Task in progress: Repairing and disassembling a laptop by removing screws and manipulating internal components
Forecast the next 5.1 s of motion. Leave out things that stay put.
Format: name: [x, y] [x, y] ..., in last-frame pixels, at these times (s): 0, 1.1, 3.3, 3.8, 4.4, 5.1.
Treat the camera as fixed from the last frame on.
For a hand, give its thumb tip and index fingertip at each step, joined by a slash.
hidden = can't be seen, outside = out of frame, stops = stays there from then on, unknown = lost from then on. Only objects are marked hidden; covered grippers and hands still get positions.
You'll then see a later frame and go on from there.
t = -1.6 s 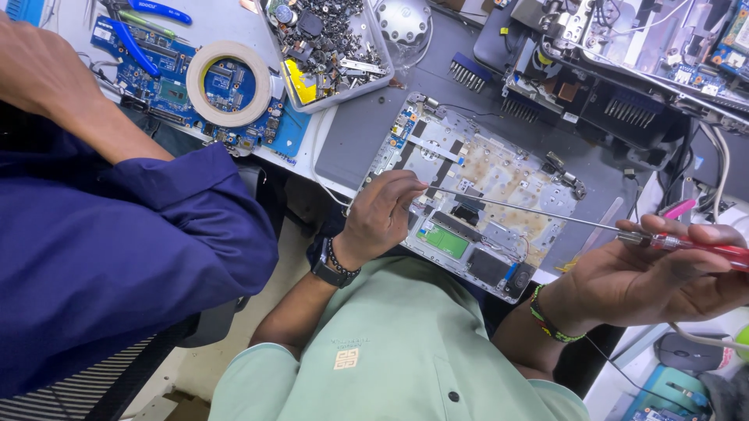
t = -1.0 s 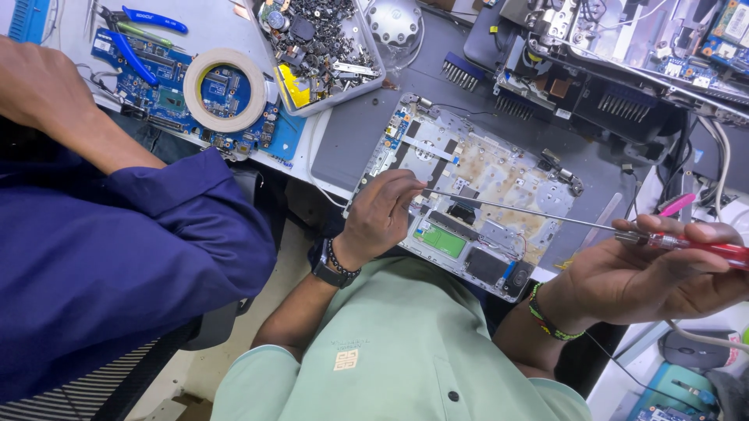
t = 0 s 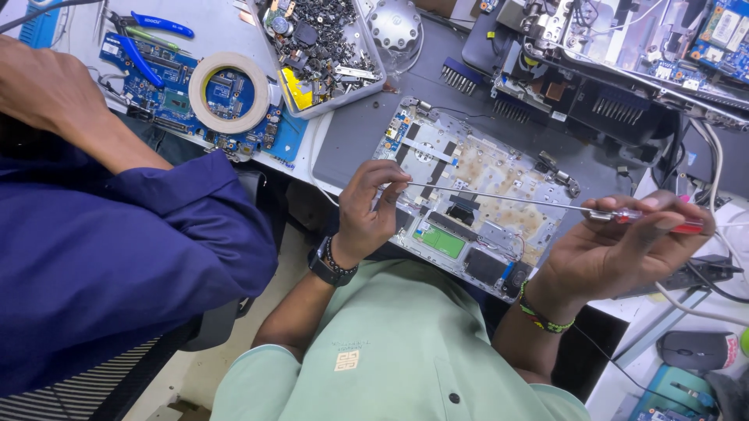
long red-handled screwdriver: [576, 208] [582, 153] hidden hidden [535, 53] [472, 40]
left hand: [399, 181]/[406, 176] [405, 167]/[404, 146] [390, 166]/[391, 157] [390, 165]/[390, 155] [398, 160]/[400, 152] [434, 68]/[459, 59]
right hand: [670, 219]/[676, 208] [696, 161]/[690, 152] unknown

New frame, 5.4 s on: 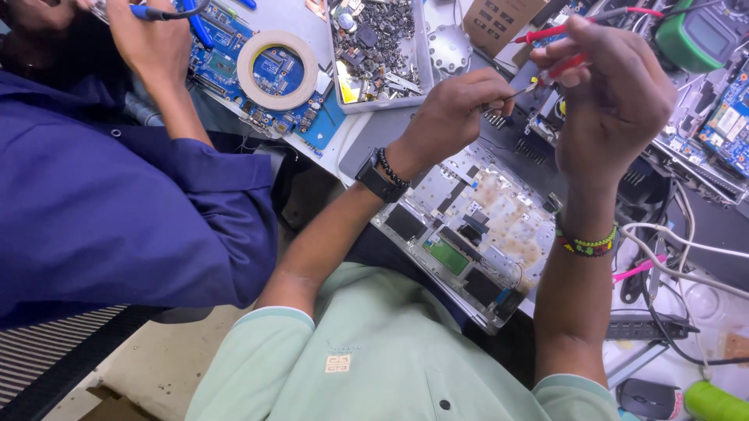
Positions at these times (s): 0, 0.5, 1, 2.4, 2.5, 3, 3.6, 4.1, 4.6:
long red-handled screwdriver: [527, 89] [535, 85] [559, 108] [540, 85] [545, 86] [545, 90] [552, 85] [578, 67] [680, 129]
left hand: [477, 104]/[508, 109] [496, 103]/[513, 100] [534, 136]/[534, 99] [546, 84]/[569, 81] [548, 94]/[555, 64] [549, 93]/[559, 102] [546, 97]/[546, 99] [556, 73]/[553, 96] [492, 134]/[490, 115]
right hand: [566, 65]/[569, 26] [498, 61]/[547, 74] [549, 59]/[573, 115] [576, 57]/[578, 52] [560, 55]/[611, 84] [600, 66]/[574, 60] [597, 78]/[553, 65] [599, 61]/[587, 43] outside

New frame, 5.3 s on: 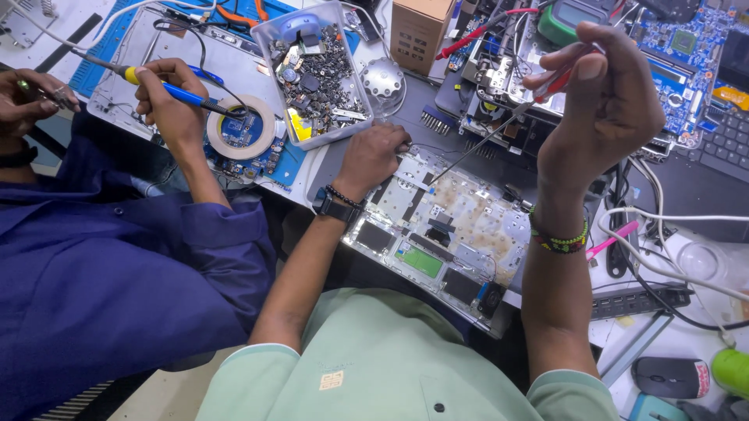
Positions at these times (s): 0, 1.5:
long red-handled screwdriver: [515, 117] [656, 149]
left hand: [402, 143]/[404, 147] [382, 150]/[398, 134]
right hand: [595, 59]/[581, 32] outside

